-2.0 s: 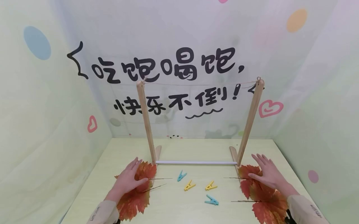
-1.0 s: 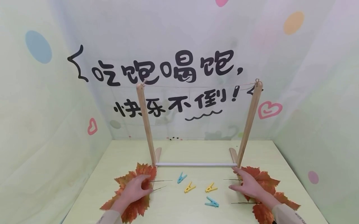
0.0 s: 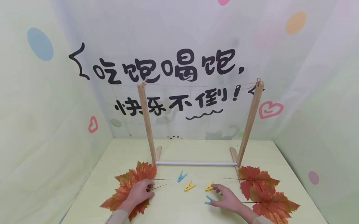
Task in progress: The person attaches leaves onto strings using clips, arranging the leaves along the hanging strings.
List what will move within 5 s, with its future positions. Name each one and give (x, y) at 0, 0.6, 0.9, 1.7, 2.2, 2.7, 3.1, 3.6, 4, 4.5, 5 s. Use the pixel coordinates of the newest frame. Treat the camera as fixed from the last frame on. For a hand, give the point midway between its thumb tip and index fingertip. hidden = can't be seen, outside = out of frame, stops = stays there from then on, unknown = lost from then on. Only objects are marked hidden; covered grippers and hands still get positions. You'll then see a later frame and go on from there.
red-orange maple leaf: (126, 200) (126, 200) (126, 200) (127, 196) (133, 185) (143, 178) (152, 165) (158, 146) (160, 135) (161, 125) (161, 123)
blue clothespin: (210, 201) (210, 201) (210, 199) (210, 196) (210, 189) (211, 180) (213, 172) (213, 168) (213, 168) (213, 166) (201, 159)
left hand: (150, 188) (149, 189) (149, 189) (144, 180) (144, 168) (148, 159) (153, 149) (154, 130) (154, 115) (154, 102) (154, 99)
right hand: (204, 192) (199, 198) (199, 199) (199, 195) (200, 189) (201, 180) (203, 174) (204, 169) (203, 169) (203, 167) (193, 159)

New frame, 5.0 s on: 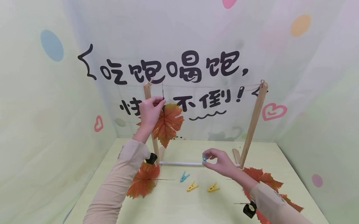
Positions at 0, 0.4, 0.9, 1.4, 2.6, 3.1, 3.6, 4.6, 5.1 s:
blue clothespin: (204, 159) (197, 143) (193, 128) (187, 110) (174, 86) (172, 83) (168, 83) stops
right hand: (197, 159) (190, 143) (187, 127) (181, 109) (173, 83) (170, 80) (166, 80) (164, 79) (168, 81)

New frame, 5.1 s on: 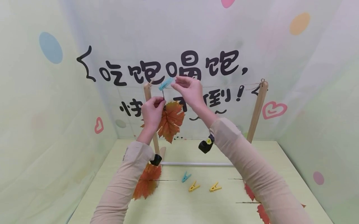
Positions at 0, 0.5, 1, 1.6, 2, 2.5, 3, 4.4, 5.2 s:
red-orange maple leaf: (169, 119) (167, 123) (161, 120) stops
red-orange maple leaf: (144, 180) (144, 180) (144, 180) (144, 180) (144, 180) (144, 180) (144, 180) (142, 177) (152, 181)
left hand: (159, 99) (158, 100) (155, 107) (157, 132) (157, 149) (157, 164) (157, 169) (158, 179) (160, 168)
right hand: (168, 81) (180, 92) (193, 107) (204, 129) (210, 147) (210, 170) (209, 181) (211, 186) (210, 185)

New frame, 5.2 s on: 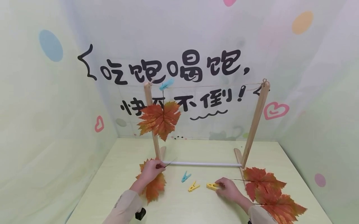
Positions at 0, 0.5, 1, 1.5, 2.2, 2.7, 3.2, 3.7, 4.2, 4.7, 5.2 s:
red-orange maple leaf: (150, 180) (158, 176) (168, 172) (176, 161) (188, 145) (189, 134) (190, 128) (191, 126) (191, 125) stops
yellow clothespin: (213, 186) (214, 182) (215, 168) (219, 155) (224, 138) (222, 129) (218, 112) (210, 99) (201, 89) (197, 86) (195, 84)
left hand: (160, 167) (164, 161) (171, 154) (178, 142) (184, 125) (183, 112) (184, 105) (184, 104) stops
right hand: (209, 186) (210, 181) (212, 169) (216, 155) (222, 138) (219, 128) (216, 111) (207, 99) (198, 88) (195, 85) (192, 82)

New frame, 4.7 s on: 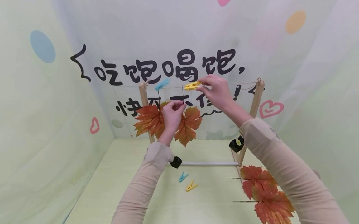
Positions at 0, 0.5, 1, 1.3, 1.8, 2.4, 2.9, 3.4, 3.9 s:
left hand: (179, 103) (179, 103) (179, 103) (178, 103) (178, 103) (177, 104) (175, 106) (178, 116) (189, 133)
right hand: (191, 85) (188, 82) (186, 83) (185, 81) (184, 84) (187, 83) (199, 91) (212, 108) (220, 127)

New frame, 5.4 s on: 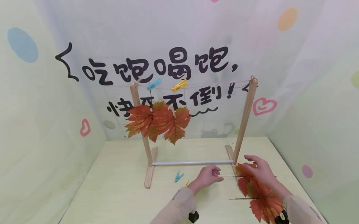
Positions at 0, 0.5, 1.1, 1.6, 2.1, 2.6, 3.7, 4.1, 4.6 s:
red-orange maple leaf: (267, 204) (267, 204) (267, 204) (267, 203) (263, 206) (249, 199) (224, 202) (214, 195) (182, 176)
left hand: (215, 174) (222, 188) (228, 197) (227, 198) (224, 191) (216, 175) (199, 168) (190, 162) (172, 150)
right hand: (236, 160) (237, 165) (236, 168) (236, 170) (236, 168) (230, 162) (217, 160) (212, 159) (203, 165)

